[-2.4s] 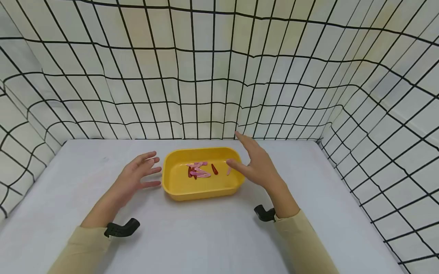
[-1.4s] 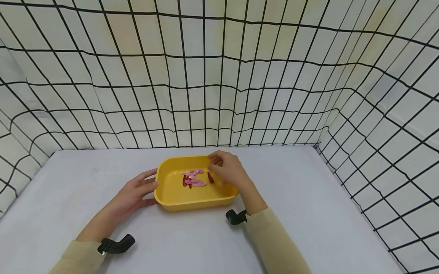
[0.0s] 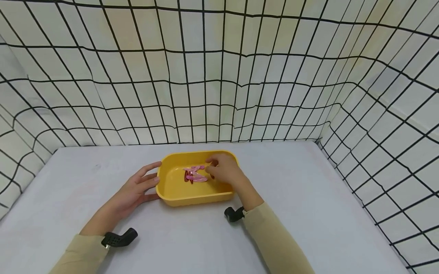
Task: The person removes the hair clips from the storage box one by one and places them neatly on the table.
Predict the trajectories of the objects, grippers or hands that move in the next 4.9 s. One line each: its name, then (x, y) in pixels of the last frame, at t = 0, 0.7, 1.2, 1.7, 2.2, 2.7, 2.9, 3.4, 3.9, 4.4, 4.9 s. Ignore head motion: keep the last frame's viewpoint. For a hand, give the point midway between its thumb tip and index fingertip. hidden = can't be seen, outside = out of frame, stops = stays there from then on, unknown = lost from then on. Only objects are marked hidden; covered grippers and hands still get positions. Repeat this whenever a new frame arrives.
light pink hair clip: hidden hidden hidden (199, 170) (201, 161) (216, 151) (224, 149) (243, 154) (250, 148) (250, 155) (249, 165)
right hand: (198, 166) (198, 175) (195, 177) (192, 173) (193, 164) (207, 153) (215, 150) (233, 148) (240, 149) (241, 154) (240, 161)

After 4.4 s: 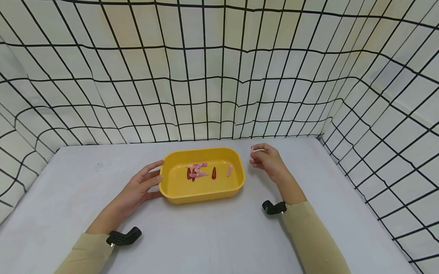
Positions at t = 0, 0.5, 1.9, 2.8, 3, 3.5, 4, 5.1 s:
light pink hair clip: (252, 152) (251, 163) (250, 169) stops
right hand: (243, 151) (242, 158) (245, 160) (243, 155) (238, 152) (216, 155) (200, 162) (204, 174)

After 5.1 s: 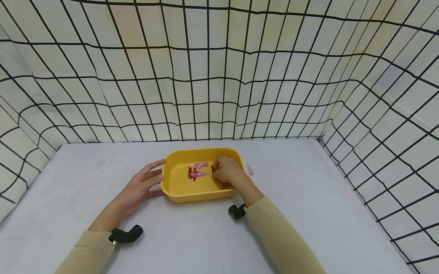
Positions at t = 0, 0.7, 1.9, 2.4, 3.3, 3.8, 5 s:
red hair clip: (213, 168) (211, 159) (247, 153) (257, 152) (260, 157) (258, 162) (258, 168)
right hand: (205, 173) (202, 160) (236, 152) (247, 149) (251, 155) (249, 162) (249, 158)

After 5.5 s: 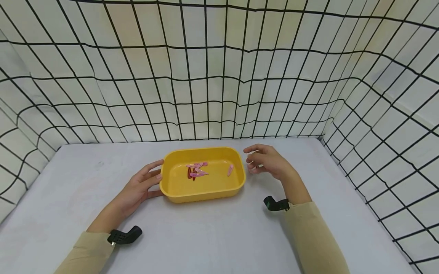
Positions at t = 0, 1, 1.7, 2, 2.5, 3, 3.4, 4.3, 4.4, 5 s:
pink hair clip: hidden (193, 175) (195, 182) (195, 182) (194, 180) (195, 172) (194, 166) (219, 157) (223, 158) (232, 157)
right hand: (237, 154) (187, 172) (196, 175) (189, 179) (185, 184) (186, 166) (187, 161) (209, 154) (214, 156) (221, 155)

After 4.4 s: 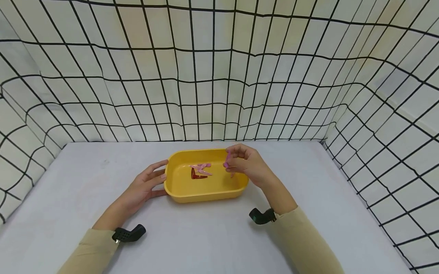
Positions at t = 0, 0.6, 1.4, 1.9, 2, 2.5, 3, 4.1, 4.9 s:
pink hair clip: (228, 160) (236, 159) (241, 157) (245, 153) (246, 153) (253, 152) (260, 152) (267, 160) (267, 165)
right hand: (218, 157) (226, 157) (231, 152) (235, 148) (236, 148) (243, 147) (251, 146) (259, 155) (260, 161)

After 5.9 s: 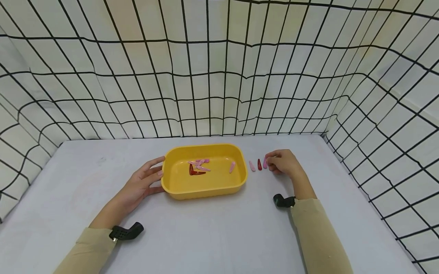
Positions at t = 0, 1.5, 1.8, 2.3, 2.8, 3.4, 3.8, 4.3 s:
right hand: (258, 157) (201, 151) (191, 161) (189, 174) (192, 171) (194, 177) (190, 167) (189, 164)

